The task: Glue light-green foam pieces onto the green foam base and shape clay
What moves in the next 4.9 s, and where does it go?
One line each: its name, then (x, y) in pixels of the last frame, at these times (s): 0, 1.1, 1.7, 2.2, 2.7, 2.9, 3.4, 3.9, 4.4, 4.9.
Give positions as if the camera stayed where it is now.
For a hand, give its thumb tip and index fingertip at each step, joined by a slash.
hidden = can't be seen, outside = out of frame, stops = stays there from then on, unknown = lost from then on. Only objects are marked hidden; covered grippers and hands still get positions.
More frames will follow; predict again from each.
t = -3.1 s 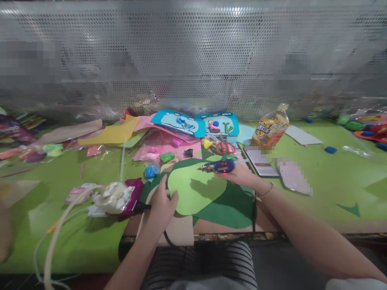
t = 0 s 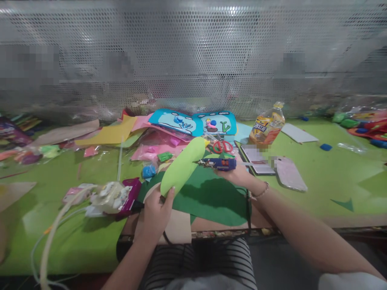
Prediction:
light-green rounded foam piece: (183, 167) (185, 182) (177, 171) (195, 177) (199, 181) (195, 179) (186, 171) (183, 167) stops
dark-green foam base: (206, 192) (206, 192) (206, 192) (206, 192) (206, 192) (204, 187) (199, 186) stops
left hand: (173, 190)/(171, 188) (168, 187)/(162, 173) (161, 190)/(155, 179) (176, 202)/(179, 178) (175, 206)/(185, 183) (174, 205)/(181, 183) (171, 193)/(174, 179) (167, 191)/(166, 176) (166, 192)/(163, 178) (167, 192)/(165, 175)

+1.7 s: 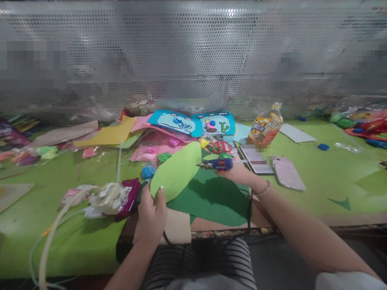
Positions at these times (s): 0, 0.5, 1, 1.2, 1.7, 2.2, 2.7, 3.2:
light-green rounded foam piece: (177, 172) (195, 177) (199, 181) (195, 179) (186, 171) (183, 167) stops
blue hot glue gun: (219, 164) (217, 168) (221, 166) (219, 167) (216, 169) (213, 169) stops
dark-green foam base: (206, 192) (206, 192) (206, 192) (203, 187) (199, 186) stops
left hand: (161, 190)/(155, 180) (176, 202)/(179, 178) (175, 206)/(185, 183) (174, 206)/(181, 184) (171, 193)/(174, 179) (167, 191)/(166, 177) (166, 193)/(163, 178) (167, 192)/(165, 175)
right hand: (217, 173)/(219, 173) (214, 179)/(216, 179) (215, 178)/(213, 174) (214, 177)/(212, 173) (215, 177)/(214, 177) (209, 179)/(205, 172) (210, 181)/(207, 178) (209, 180)/(208, 177)

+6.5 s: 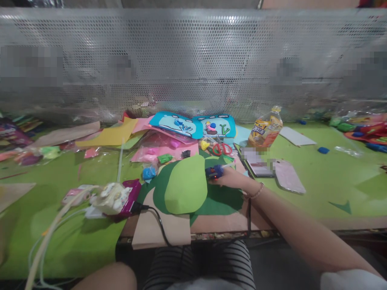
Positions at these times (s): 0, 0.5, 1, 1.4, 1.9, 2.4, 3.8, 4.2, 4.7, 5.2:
light-green rounded foam piece: (186, 185) (186, 185) (186, 185) (186, 180) (180, 176) stops
right hand: (211, 183)/(211, 182) (210, 183)/(211, 182) (210, 183)/(210, 181) (210, 183)/(210, 181) (210, 183)/(211, 182) (214, 180)/(216, 181) (212, 179)/(209, 176) (210, 177)/(210, 175) (210, 180)/(211, 179) (210, 177)/(208, 172)

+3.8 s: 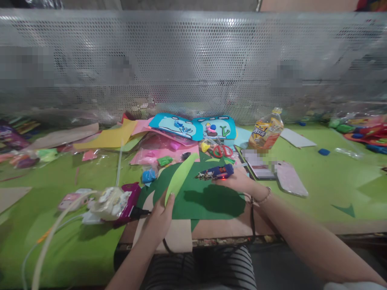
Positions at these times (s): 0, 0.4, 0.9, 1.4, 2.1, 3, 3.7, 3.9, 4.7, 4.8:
blue hot glue gun: (218, 172) (216, 172) (214, 174) (214, 172) (214, 172) (210, 173) (213, 167) (215, 167) (214, 168) (213, 170)

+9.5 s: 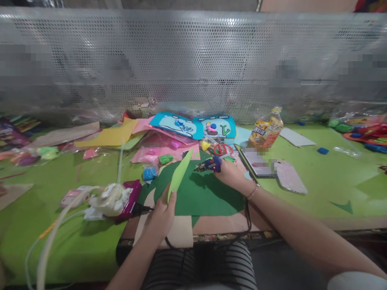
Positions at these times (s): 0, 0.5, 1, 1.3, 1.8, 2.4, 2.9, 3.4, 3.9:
light-green rounded foam piece: (180, 173) (181, 174) (187, 179) (187, 180) (193, 184) (206, 207) (204, 229) (200, 226) (203, 239)
blue hot glue gun: (210, 165) (212, 164) (218, 162) (221, 161) (224, 159) (223, 159) (223, 159) (223, 159) (227, 157)
left hand: (172, 191)/(172, 186) (176, 192)/(176, 182) (184, 200)/(189, 186) (183, 199)/(188, 185) (179, 200)/(186, 190) (189, 229)/(192, 230) (175, 243)/(196, 231) (160, 233)/(180, 231) (166, 215)/(171, 206)
right hand: (217, 172)/(217, 168) (220, 171)/(219, 166) (227, 169)/(226, 166) (230, 167)/(229, 165) (227, 169)/(228, 167) (226, 167)/(228, 167) (225, 167)/(229, 168) (227, 166)/(229, 166) (234, 165)/(234, 163)

